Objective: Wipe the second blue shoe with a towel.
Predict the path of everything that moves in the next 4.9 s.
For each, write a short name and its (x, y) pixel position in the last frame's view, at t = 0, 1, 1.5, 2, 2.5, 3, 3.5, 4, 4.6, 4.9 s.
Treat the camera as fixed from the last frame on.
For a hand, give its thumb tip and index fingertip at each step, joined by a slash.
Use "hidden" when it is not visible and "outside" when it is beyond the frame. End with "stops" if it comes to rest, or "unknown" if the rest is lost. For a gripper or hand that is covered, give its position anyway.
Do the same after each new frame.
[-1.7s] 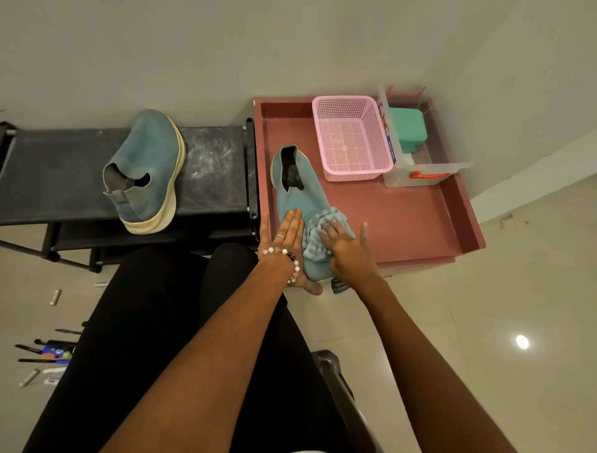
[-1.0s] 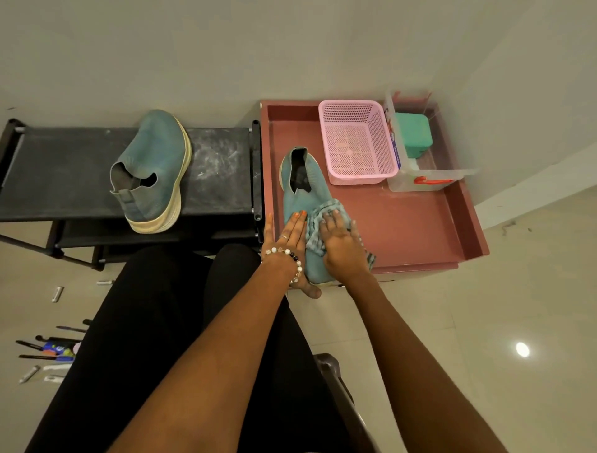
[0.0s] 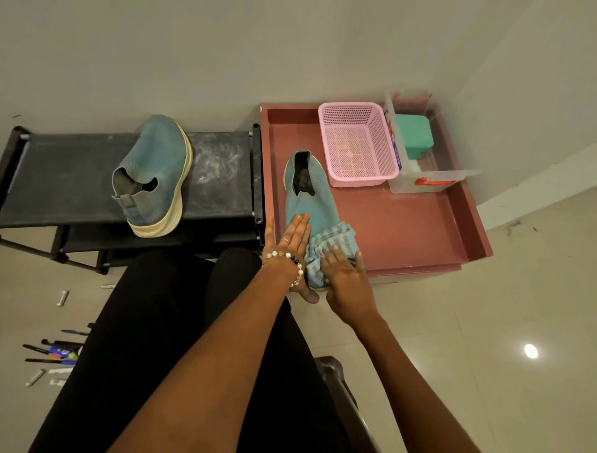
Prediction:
blue striped towel: (332, 248) (336, 229) (325, 214) (331, 240) (333, 225) (326, 205) (343, 288) (331, 201) (327, 210) (328, 212)
left hand: (320, 297)/(306, 220) (317, 300)/(307, 226) (309, 303)/(304, 226) (310, 302)/(309, 224) (316, 299)/(308, 228) (310, 301)/(302, 225) (307, 303)/(305, 221) (332, 258)/(313, 214) (328, 268)/(308, 224) (328, 268)/(310, 225)
right hand: (336, 286)/(323, 254) (325, 252)/(321, 222) (323, 234)/(319, 203) (326, 267)/(320, 236) (324, 248)/(317, 220) (313, 221)/(310, 190) (356, 285)/(333, 273) (341, 231)/(327, 200) (332, 231)/(318, 201) (333, 244)/(320, 214)

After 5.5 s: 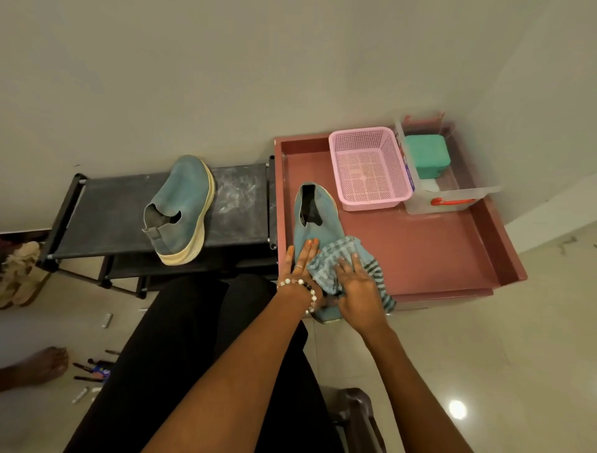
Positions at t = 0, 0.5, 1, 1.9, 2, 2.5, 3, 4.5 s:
blue slip-on shoe: (320, 246) (319, 247) (321, 250) (322, 247) (324, 248) (322, 248) (321, 246) (324, 264)
blue striped towel: (346, 264) (344, 257) (340, 238) (344, 276) (348, 302) (332, 232) (344, 262) (399, 325)
left hand: (337, 297)/(329, 247) (340, 296)/(327, 249) (341, 294)/(321, 251) (330, 287)/(319, 245) (329, 286)/(319, 246) (346, 298)/(323, 249) (344, 302)/(331, 248) (320, 317)/(328, 292)
right hand: (351, 298)/(337, 265) (345, 286)/(335, 249) (336, 259)/(330, 227) (356, 312)/(338, 281) (369, 319)/(342, 293) (344, 264)/(331, 230) (339, 293)/(335, 259) (410, 327)/(405, 311)

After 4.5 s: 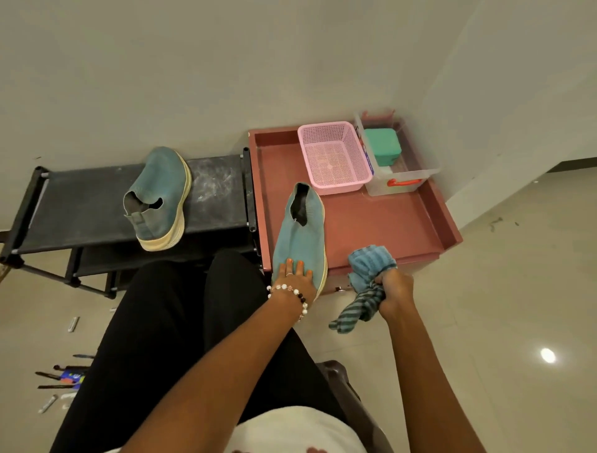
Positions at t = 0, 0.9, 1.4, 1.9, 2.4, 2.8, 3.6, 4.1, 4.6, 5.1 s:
blue slip-on shoe: (300, 239) (329, 227) (326, 227) (328, 224) (328, 224) (328, 224) (331, 229) stops
blue striped towel: (367, 282) (350, 229) (351, 233) (339, 241) (332, 244) (335, 239) (380, 218) (366, 222) (415, 193) (383, 216)
left hand: (300, 285)/(305, 265) (297, 252)/(299, 227) (291, 259)/(294, 229) (291, 259)/(294, 229) (291, 260)/(293, 230) (294, 259)/(293, 229) (327, 282)/(327, 236) (323, 281)/(326, 235) (326, 286)/(325, 235) (318, 283)/(325, 235)
right hand: (376, 283)/(371, 270) (349, 259)/(344, 236) (368, 270)/(343, 246) (365, 280)/(334, 253) (351, 276)/(326, 251) (328, 263)/(323, 244) (357, 244)/(362, 228) (370, 248)/(358, 227) (425, 202)/(426, 187) (390, 248)/(376, 227)

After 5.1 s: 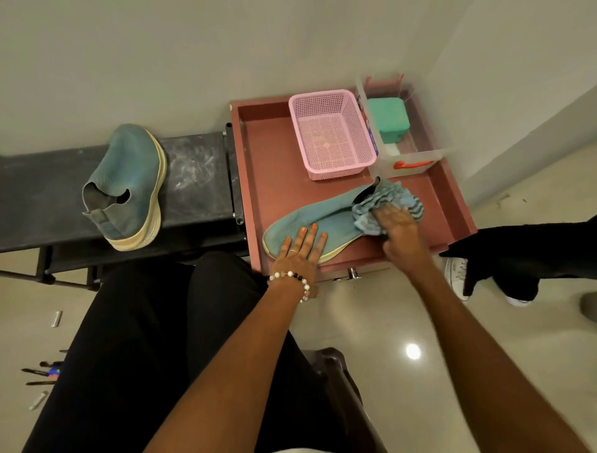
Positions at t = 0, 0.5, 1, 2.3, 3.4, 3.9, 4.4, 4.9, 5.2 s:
blue striped towel: (387, 205) (365, 220) (358, 222) (374, 214) (353, 235) (376, 229) (423, 204) (349, 239) (383, 221)
left hand: (314, 282)/(321, 229) (317, 287)/(322, 229) (313, 289)/(319, 232) (316, 293)/(322, 230) (319, 294)/(317, 234) (318, 293)/(321, 230) (316, 293)/(320, 228) (312, 292)/(317, 235) (310, 298)/(318, 231)
right hand: (395, 242)/(379, 217) (376, 257)/(354, 234) (354, 247)/(344, 224) (380, 248)/(360, 223) (332, 263)/(330, 240) (350, 246)/(351, 228) (446, 217)/(447, 189) (329, 277)/(325, 248) (398, 250)/(374, 227)

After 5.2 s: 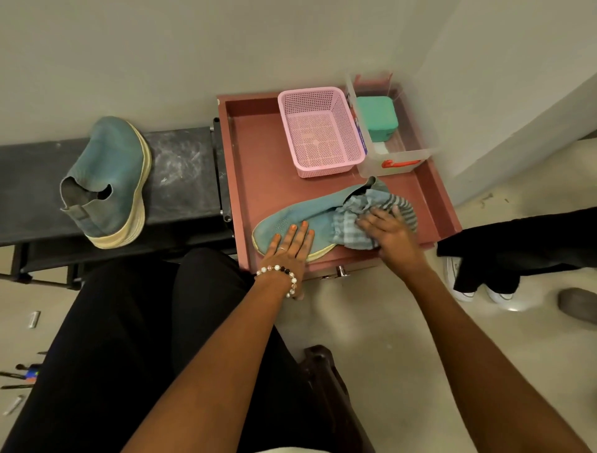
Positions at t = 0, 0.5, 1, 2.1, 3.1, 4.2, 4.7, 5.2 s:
blue slip-on shoe: (320, 220) (321, 220) (326, 217) (319, 211) (328, 207) (322, 232) (321, 236) (281, 220)
blue striped towel: (370, 218) (344, 244) (427, 230) (332, 202) (319, 221) (431, 242) (384, 241) (330, 276)
left hand: (298, 295)/(306, 227) (301, 249)/(310, 224) (303, 247)/(315, 224) (288, 232)/(272, 193) (278, 242)/(274, 199) (268, 250)/(288, 224) (289, 270)/(296, 234) (330, 307)/(298, 235)
right hand: (385, 247)/(362, 224) (365, 265)/(349, 239) (448, 241)/(448, 219) (319, 247)/(311, 203) (318, 252)/(300, 225) (455, 237)/(454, 228) (366, 248)/(375, 233) (322, 267)/(327, 253)

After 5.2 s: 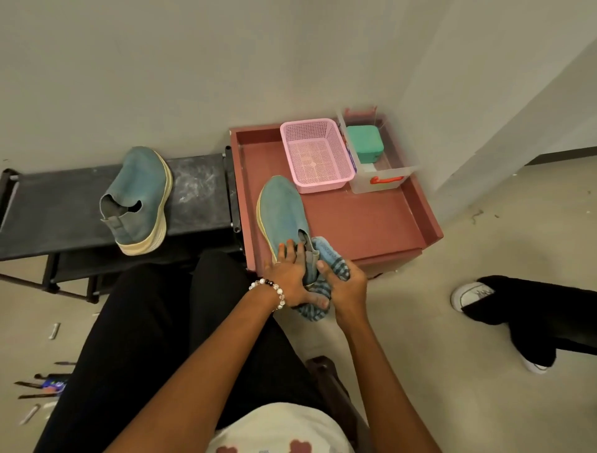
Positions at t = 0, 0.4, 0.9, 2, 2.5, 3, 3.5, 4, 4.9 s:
blue slip-on shoe: (284, 227) (284, 226) (277, 239) (310, 231) (309, 232) (312, 232) (318, 234) stops
blue striped towel: (326, 273) (369, 277) (352, 247) (341, 222) (330, 252) (338, 245) (365, 228) (320, 232) (340, 215)
left hand: (326, 301)/(298, 240) (319, 282)/(301, 256) (266, 260)/(272, 243) (290, 262)/(266, 211) (273, 256)/(272, 221) (272, 253)/(276, 220) (276, 253)/(277, 220) (279, 255)/(276, 224) (283, 253)/(277, 219)
right hand: (319, 265)/(323, 254) (373, 262)/(378, 258) (354, 231)/(357, 230) (342, 244)/(338, 226) (335, 252)/(322, 235) (343, 250)/(340, 236) (392, 206)/(383, 189) (305, 267)/(290, 226) (344, 242)/(327, 226)

